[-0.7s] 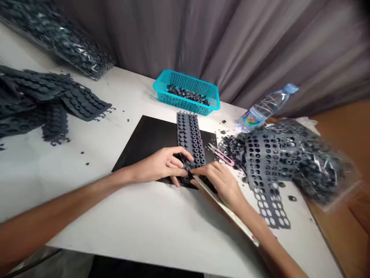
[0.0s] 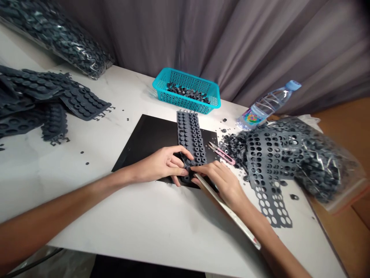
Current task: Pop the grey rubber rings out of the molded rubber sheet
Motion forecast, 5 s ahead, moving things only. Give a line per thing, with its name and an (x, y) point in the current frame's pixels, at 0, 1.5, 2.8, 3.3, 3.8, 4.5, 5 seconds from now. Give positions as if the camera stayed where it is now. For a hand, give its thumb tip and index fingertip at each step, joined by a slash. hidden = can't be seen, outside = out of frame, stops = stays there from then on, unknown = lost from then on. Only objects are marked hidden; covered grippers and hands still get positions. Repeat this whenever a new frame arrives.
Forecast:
long pale wooden stick tool: (227, 211) (249, 189) (227, 195) (223, 197) (222, 205) (230, 197) (226, 197)
right hand: (194, 178)/(193, 170) (226, 156)/(224, 149) (196, 176)/(194, 172) (195, 174)/(193, 168) (193, 172)/(190, 165) (198, 177)/(196, 172) (195, 176)/(194, 173)

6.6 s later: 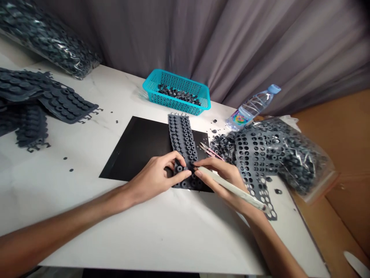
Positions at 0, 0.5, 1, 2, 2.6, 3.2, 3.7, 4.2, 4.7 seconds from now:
long pale wooden stick tool: (231, 187) (226, 198) (227, 196) (220, 204) (220, 199) (218, 201) (227, 193) (235, 180) (220, 196)
left hand: (191, 173)/(184, 168) (187, 172)/(186, 164) (187, 173)/(187, 165) (187, 173)/(186, 165) (187, 174)/(185, 164) (187, 170)/(187, 165) (186, 171)/(185, 166) (181, 174)/(185, 158) (185, 170)/(187, 161)
right hand: (200, 172)/(196, 167) (196, 180)/(193, 178) (197, 179)/(194, 177) (192, 178)/(185, 167) (193, 178)/(191, 173) (192, 175)/(187, 167) (207, 159)/(204, 153) (215, 157)/(216, 146) (192, 179)/(190, 174)

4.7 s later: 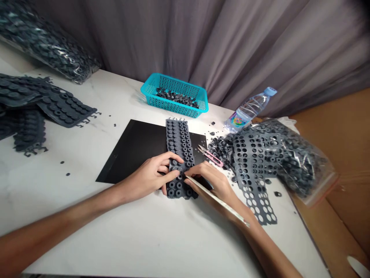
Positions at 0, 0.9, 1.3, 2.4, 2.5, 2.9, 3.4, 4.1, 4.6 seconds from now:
long pale wooden stick tool: (217, 199) (215, 202) (214, 208) (214, 207) (213, 205) (210, 209) (232, 177) (217, 202) (213, 206)
right hand: (189, 182)/(187, 177) (187, 179)/(185, 176) (185, 177)/(183, 171) (187, 179)/(183, 171) (187, 179)/(182, 170) (184, 178)/(182, 170) (219, 157)/(220, 149) (186, 186)/(183, 181) (184, 180)/(179, 171)

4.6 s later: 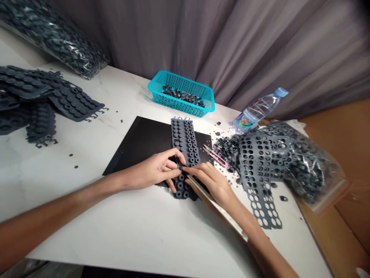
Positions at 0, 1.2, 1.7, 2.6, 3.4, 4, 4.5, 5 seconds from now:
long pale wooden stick tool: (218, 207) (221, 201) (216, 200) (213, 204) (212, 206) (218, 205) (213, 207) (210, 208)
left hand: (183, 171)/(184, 166) (185, 166)/(187, 163) (184, 168)/(188, 163) (180, 166)/(188, 161) (179, 167)/(189, 160) (181, 167)/(189, 160) (182, 168)/(188, 161) (182, 168)/(191, 163)
right hand: (189, 179)/(184, 169) (193, 177)/(193, 175) (188, 177)/(189, 173) (187, 176)/(186, 170) (187, 174)/(184, 165) (188, 178)/(188, 173) (187, 176)/(186, 166) (191, 172)/(188, 164)

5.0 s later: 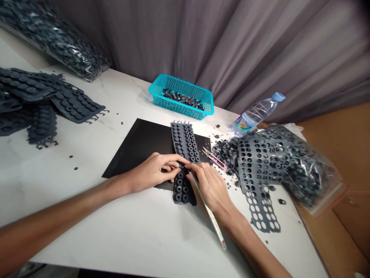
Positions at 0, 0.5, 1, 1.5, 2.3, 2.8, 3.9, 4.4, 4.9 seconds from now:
long pale wooden stick tool: (209, 210) (236, 188) (225, 199) (223, 202) (219, 206) (229, 191) (222, 200) (219, 201) (218, 202)
left hand: (181, 170)/(190, 165) (180, 172)/(189, 166) (188, 172)/(189, 167) (188, 174)/(190, 167) (188, 174)/(188, 168) (187, 176)/(184, 171) (185, 168)/(190, 163) stops
right hand: (190, 174)/(187, 166) (216, 162)/(219, 148) (196, 181)/(194, 178) (195, 178)/(193, 171) (194, 176)/(191, 170) (209, 163)/(206, 156) (195, 180)/(193, 174) (194, 179)/(191, 175) (193, 176)/(189, 166)

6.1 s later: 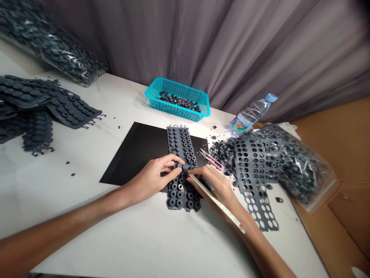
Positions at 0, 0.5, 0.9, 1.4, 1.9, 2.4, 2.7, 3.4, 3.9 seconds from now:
long pale wooden stick tool: (217, 202) (214, 203) (214, 201) (230, 189) (214, 200) (210, 202) (208, 205) (242, 177) (219, 201)
left hand: (183, 168)/(185, 166) (183, 168)/(185, 166) (182, 170)/(185, 167) (181, 168)/(185, 166) (181, 167)/(186, 163) (181, 167)/(187, 165) (181, 167)/(186, 164) (180, 168)/(186, 163) (180, 177)/(187, 160)
right hand: (192, 179)/(189, 174) (189, 176)/(185, 168) (194, 171)/(191, 163) (212, 161)/(216, 151) (188, 179)/(186, 173) (186, 177)/(184, 168) (185, 174)/(182, 166) (232, 156)/(237, 147) (193, 176)/(193, 174)

